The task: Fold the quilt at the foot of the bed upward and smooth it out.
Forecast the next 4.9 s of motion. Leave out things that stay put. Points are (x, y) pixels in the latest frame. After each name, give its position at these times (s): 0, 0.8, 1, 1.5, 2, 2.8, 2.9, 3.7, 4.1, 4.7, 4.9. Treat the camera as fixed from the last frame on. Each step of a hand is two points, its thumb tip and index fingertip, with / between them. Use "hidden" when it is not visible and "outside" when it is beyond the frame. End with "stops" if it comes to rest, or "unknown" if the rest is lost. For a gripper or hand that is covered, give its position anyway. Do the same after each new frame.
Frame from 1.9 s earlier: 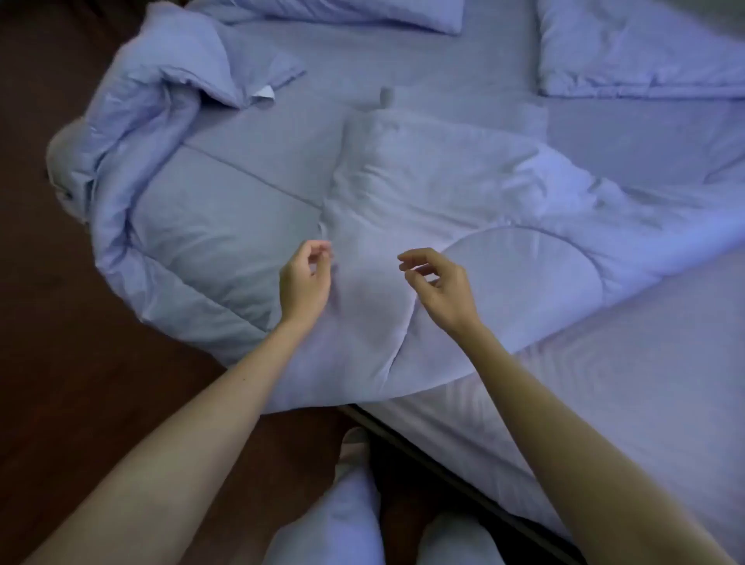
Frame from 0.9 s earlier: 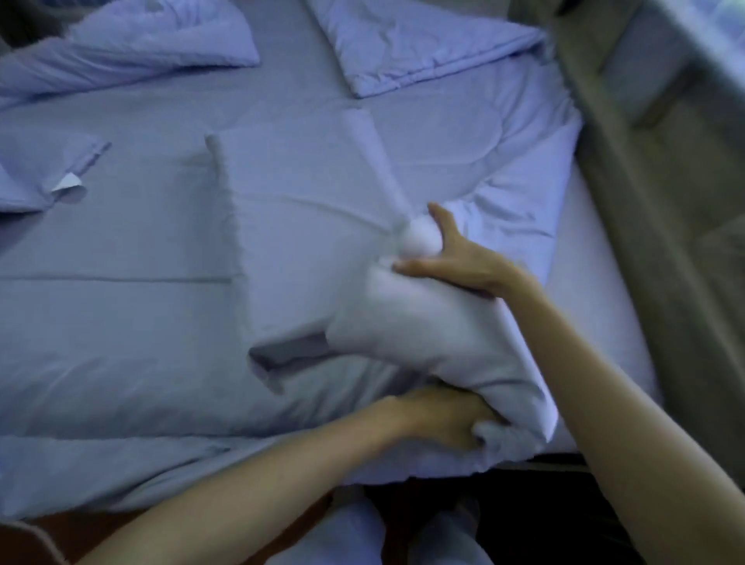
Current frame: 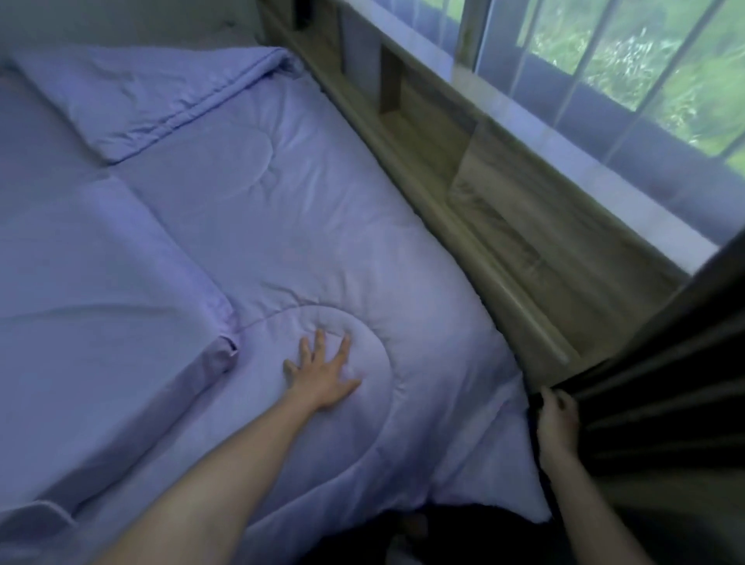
lavender quilt: (279, 256) outside outside outside outside outside outside outside outside outside outside
left hand: (359, 379)/(345, 337) (138, 357)/(144, 326) outside unknown
right hand: (537, 389)/(534, 388) (246, 287)/(234, 278) (13, 329)/outside unknown

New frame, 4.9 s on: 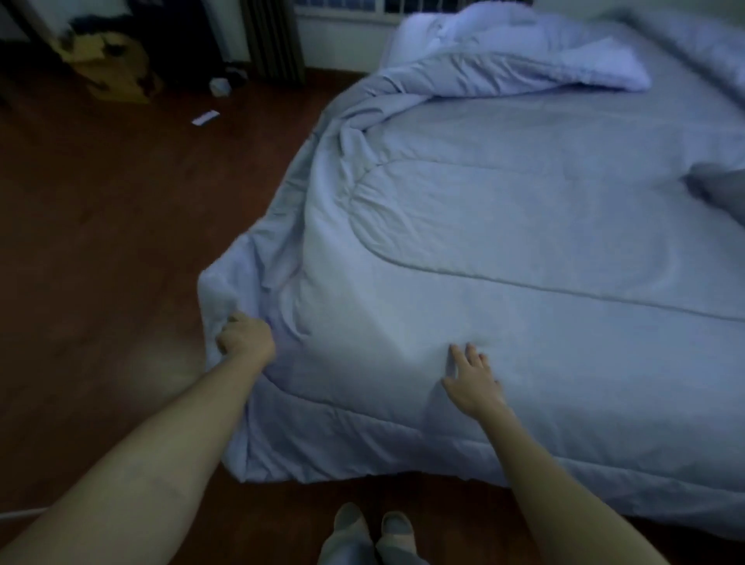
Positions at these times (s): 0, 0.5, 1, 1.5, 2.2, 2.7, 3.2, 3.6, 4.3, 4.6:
lavender quilt: (547, 233) (541, 174) (541, 174) (541, 174) (541, 174) (541, 174) (541, 174) (551, 162) (527, 130) (517, 101)
left hand: (253, 338)/(249, 325) (230, 157)/(239, 137) outside outside outside outside (435, 9)/(440, 22) (452, 45)/(470, 49) (456, 6)/(467, 11) outside
right hand: (445, 375)/(455, 342) (328, 176)/(335, 133) (168, 13)/outside outside outside outside (439, 50)/(449, 65) (413, 54)/(434, 61) (359, 44)/(365, 48) (389, 42)/(393, 50)

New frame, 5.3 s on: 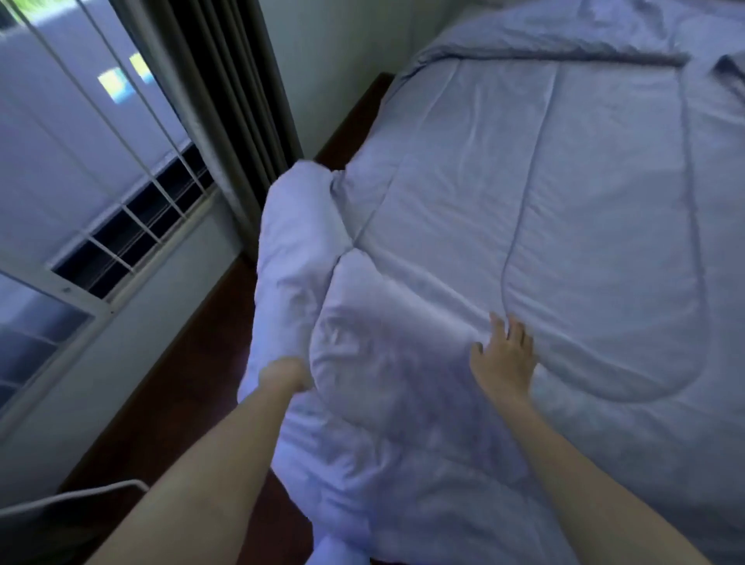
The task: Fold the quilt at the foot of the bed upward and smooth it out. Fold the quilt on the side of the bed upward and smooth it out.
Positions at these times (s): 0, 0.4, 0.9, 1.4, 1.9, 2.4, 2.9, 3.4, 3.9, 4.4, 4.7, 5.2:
lavender quilt: (559, 210) (574, 173) (574, 173) (574, 173) (574, 173) (574, 173) (574, 173) (574, 173) (574, 173) (594, 92) (585, 98) (569, 34)
left hand: (308, 369)/(299, 359) (333, 273)/(340, 255) (300, 104)/(316, 98) outside outside outside outside outside outside (507, 30)/(515, 40) (518, 22)/(531, 28) outside
right hand: (473, 349)/(488, 325) (424, 341)/(435, 328) (384, 140)/(380, 124) (305, 9)/outside outside outside outside outside (510, 30)/(516, 37) (461, 12)/(486, 30) (441, 12)/(459, 9) (458, 28)/(469, 36)

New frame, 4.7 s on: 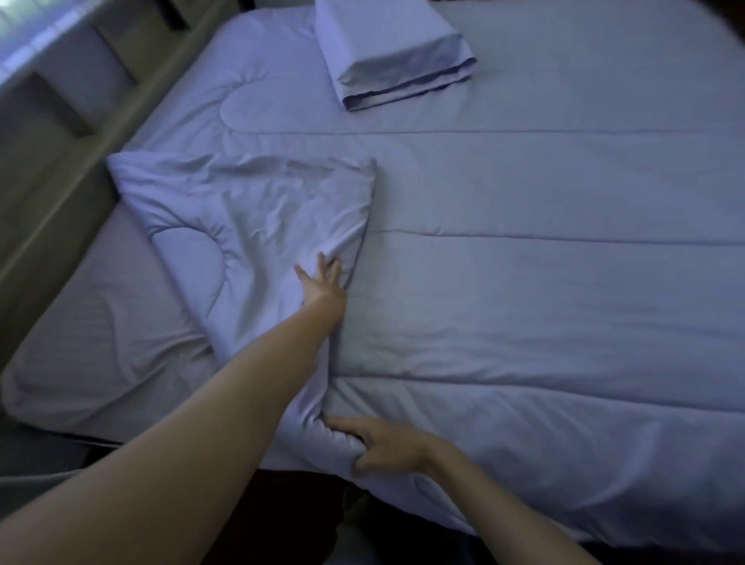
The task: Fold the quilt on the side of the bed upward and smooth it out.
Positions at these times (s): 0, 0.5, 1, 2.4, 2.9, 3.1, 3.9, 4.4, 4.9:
lavender quilt: (454, 210) (408, 212) (328, 202) (303, 208) (380, 217) (405, 213) (373, 211) (416, 197) (512, 213)
left hand: (338, 293)/(339, 273) (110, 370)/(101, 350) (156, 425)/(170, 404) (129, 309)/(135, 293) (314, 285)/(315, 261) (349, 270)/(352, 247) (206, 247)/(178, 243) (357, 373)/(372, 355) (463, 296)/(455, 269)
right hand: (361, 463)/(324, 418) (357, 411)/(352, 388) (265, 386)/(266, 370) (188, 329)/(220, 305) (403, 351)/(429, 340) (485, 391)/(513, 387) (321, 307)/(338, 288) (466, 439)/(485, 442) (518, 388)/(525, 360)

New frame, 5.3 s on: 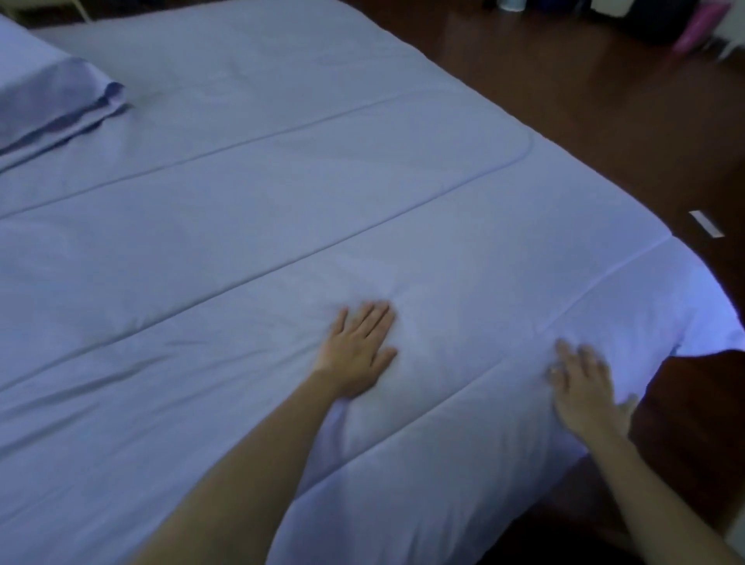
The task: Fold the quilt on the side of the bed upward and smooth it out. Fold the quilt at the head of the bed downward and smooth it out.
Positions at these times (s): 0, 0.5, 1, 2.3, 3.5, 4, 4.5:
lavender quilt: (268, 221) (234, 217) (280, 195) (412, 157) outside stops
left hand: (382, 342)/(375, 304) (172, 353)/(105, 348) (386, 323)/(351, 302) (645, 271)/(587, 262) outside outside outside
right hand: (561, 364)/(568, 343) (242, 442)/(226, 414) (546, 327)/(551, 300) (704, 270)/(703, 261) outside outside outside

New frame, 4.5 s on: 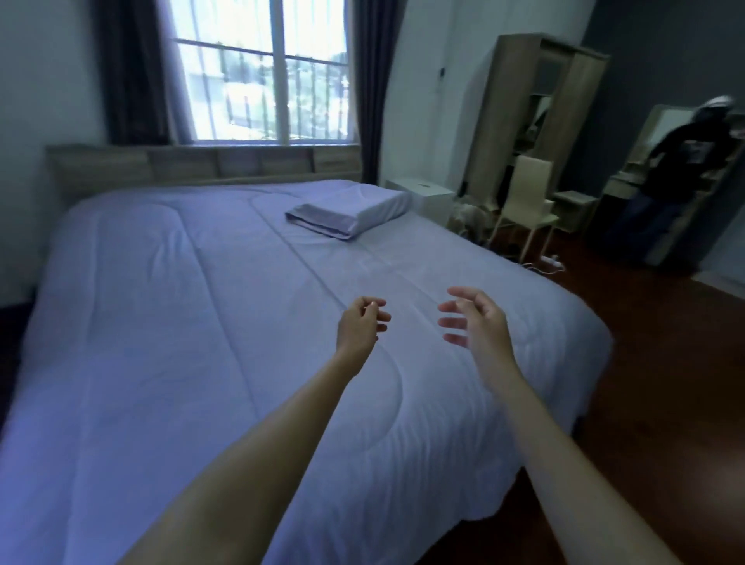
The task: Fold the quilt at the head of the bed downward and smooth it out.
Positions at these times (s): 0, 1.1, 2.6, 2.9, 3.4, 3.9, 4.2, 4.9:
lavender quilt: (279, 291) (350, 294) (379, 299) (394, 297) (398, 287) (401, 264) stops
left hand: (372, 304)/(386, 306) (398, 346)/(384, 343) (490, 328)/(472, 323) (517, 314)/(499, 310) (546, 298)/(532, 301) (571, 218)/(574, 220) (596, 190)/(604, 191) (605, 174)/(612, 173)
right hand: (463, 301)/(447, 294) (443, 351)/(436, 347) (500, 307)/(490, 307) (546, 298)/(538, 294) (575, 300)/(573, 304) (590, 213)/(581, 212) (626, 185)/(620, 184) (632, 169)/(629, 168)

